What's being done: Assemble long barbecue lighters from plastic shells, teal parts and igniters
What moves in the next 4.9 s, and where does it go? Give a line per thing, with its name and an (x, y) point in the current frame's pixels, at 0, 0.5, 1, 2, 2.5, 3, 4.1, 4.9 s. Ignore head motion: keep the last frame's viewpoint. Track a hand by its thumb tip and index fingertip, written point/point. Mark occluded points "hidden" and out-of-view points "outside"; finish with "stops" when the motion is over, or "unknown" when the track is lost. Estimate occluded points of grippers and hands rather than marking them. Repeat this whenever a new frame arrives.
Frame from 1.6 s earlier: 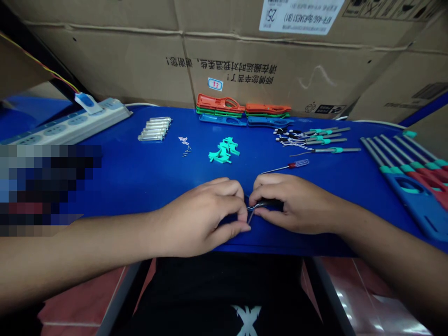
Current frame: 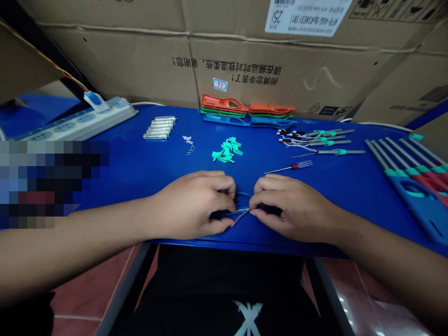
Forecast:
blue lighter shell base half: (242, 205) (242, 200) (242, 195) (239, 195) (231, 194) (225, 197) stops
teal plastic trigger: hidden hidden hidden (238, 181) (238, 190) (234, 193) stops
left hand: (234, 222)/(236, 216) (235, 214)/(232, 212) (234, 203)/(229, 202) (233, 185)/(241, 175) (227, 193)/(235, 188) (227, 187)/(234, 187) (230, 206)/(235, 186) (230, 209)/(238, 188)
right hand: (255, 210)/(250, 213) (258, 207)/(256, 208) (256, 190)/(253, 190) (252, 185)/(246, 181) (254, 198)/(242, 199) (249, 199)/(237, 205) (249, 197)/(249, 205) (245, 198)/(244, 205)

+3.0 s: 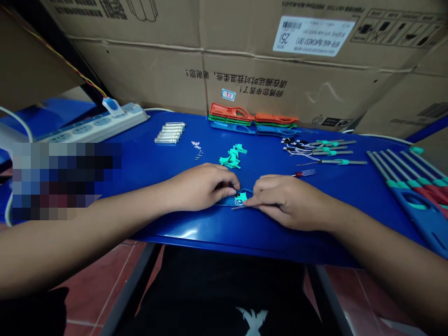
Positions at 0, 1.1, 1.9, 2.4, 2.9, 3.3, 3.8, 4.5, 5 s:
left hand: (234, 192)/(241, 192) (237, 210)/(242, 191) (237, 213)/(244, 193) (228, 195)/(229, 194) (228, 194)/(237, 192) (231, 194)/(240, 194) (234, 192)/(243, 189) (179, 143)/(182, 143) (166, 145)/(168, 143)
right hand: (256, 204)/(244, 210) (255, 202)/(255, 210) (252, 203)/(250, 209) (241, 204)/(251, 208) (246, 200)/(253, 204) (246, 199)/(254, 203) (257, 176)/(272, 188) (258, 162)/(262, 172) (256, 165)/(262, 175)

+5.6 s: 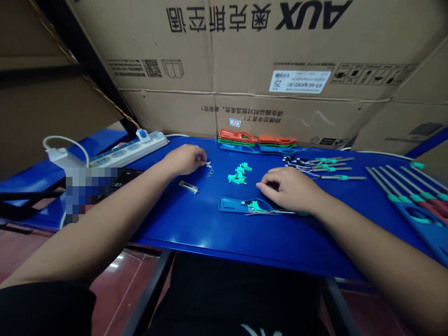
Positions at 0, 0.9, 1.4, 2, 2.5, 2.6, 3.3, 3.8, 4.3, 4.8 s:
clear gas tank: (188, 187) hidden hidden (223, 189) (238, 195) (239, 195) (238, 195) (204, 152) (203, 164) (205, 171)
small white valve lever: (208, 164) (237, 181) (240, 191) (245, 194) (249, 196) (249, 197) (246, 198) (212, 148) (210, 164) (213, 170)
left hand: (203, 164)/(204, 162) (238, 180)/(230, 183) (240, 189)/(229, 193) (220, 195)/(224, 191) (240, 197)/(251, 195) (241, 197)/(251, 196) (239, 193)/(249, 198) (210, 154)/(209, 155) (209, 174)/(204, 173) (207, 180)/(206, 181)
right hand: (258, 186)/(263, 193) (249, 187)/(245, 181) (248, 195)/(250, 198) (260, 194)/(264, 200) (258, 198)/(257, 203) (257, 199)/(256, 204) (253, 203)/(253, 211) (261, 187)/(255, 188) (257, 195)/(251, 191) (257, 196)/(250, 193)

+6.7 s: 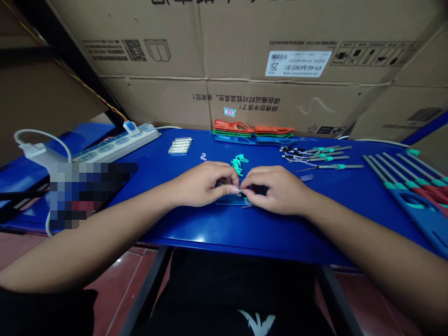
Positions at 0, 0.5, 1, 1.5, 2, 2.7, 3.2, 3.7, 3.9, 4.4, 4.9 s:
teal plastic trigger: hidden hidden hidden (251, 198) (250, 198) (245, 195) (243, 196) (240, 197) (241, 198) hidden hidden
clear gas tank: (232, 189) (228, 198) (229, 199) (230, 197) (233, 198) (232, 198) (232, 198) stops
left hand: (240, 191)/(237, 190) (230, 161)/(229, 171) (236, 202)/(230, 197) (239, 201)/(238, 195) (238, 199)/(236, 196) (235, 196)/(236, 195) (236, 192)/(235, 196) (230, 206)/(230, 197) stops
right hand: (247, 192)/(242, 194) (248, 197)/(243, 200) (248, 196)/(245, 198) (250, 194)/(253, 193) (252, 201)/(257, 206) (247, 199)/(254, 203) (247, 203)/(244, 206) (247, 200)/(245, 202) stops

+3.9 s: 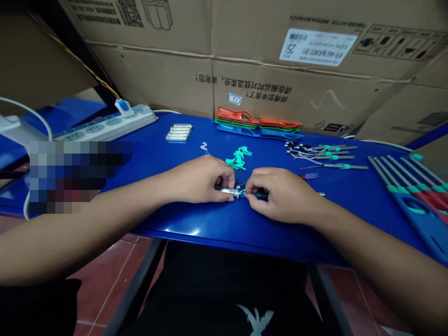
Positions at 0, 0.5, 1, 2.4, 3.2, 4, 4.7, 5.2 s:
left hand: (230, 198)/(231, 192) (232, 199)/(231, 193) (233, 198)/(232, 192) (237, 199)/(234, 195) (239, 168)/(232, 172) (236, 192)/(231, 187) (236, 190)/(233, 187) (236, 187)/(235, 188)

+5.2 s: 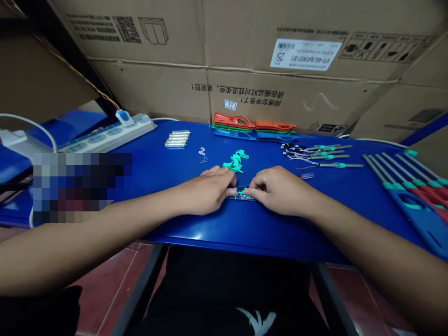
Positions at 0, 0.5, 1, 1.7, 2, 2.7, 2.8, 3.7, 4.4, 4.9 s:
blue lighter shell base half: (239, 196) (248, 194) (246, 194) (237, 192) (237, 192) (237, 192) (237, 192) (235, 195) (240, 195) (244, 196)
metal nozzle tube with teal collar and wired igniter: hidden (296, 197) (296, 197) (296, 197) (296, 197) (296, 197) (296, 197) hidden hidden (288, 192)
blue lighter shell cover half: (274, 134) (274, 134) (274, 134) (274, 134) (274, 136) (281, 115) (277, 119) (236, 190) (240, 190) (245, 191)
left hand: (234, 190)/(233, 191) (236, 189)/(236, 189) (242, 195)/(244, 187) (223, 149)/(222, 149) (238, 147)/(234, 152) (230, 143)/(229, 131) (235, 146)/(235, 119) (233, 184)/(233, 187) (227, 199)/(229, 192) (226, 205)/(223, 192)
right hand: (246, 191)/(253, 200) (276, 183)/(273, 182) (261, 198)/(264, 200) (294, 141)/(290, 140) (282, 141)/(282, 141) (292, 121)/(290, 126) (292, 121)/(289, 129) (245, 200)/(239, 189) (245, 200)/(240, 185) (278, 204)/(275, 196)

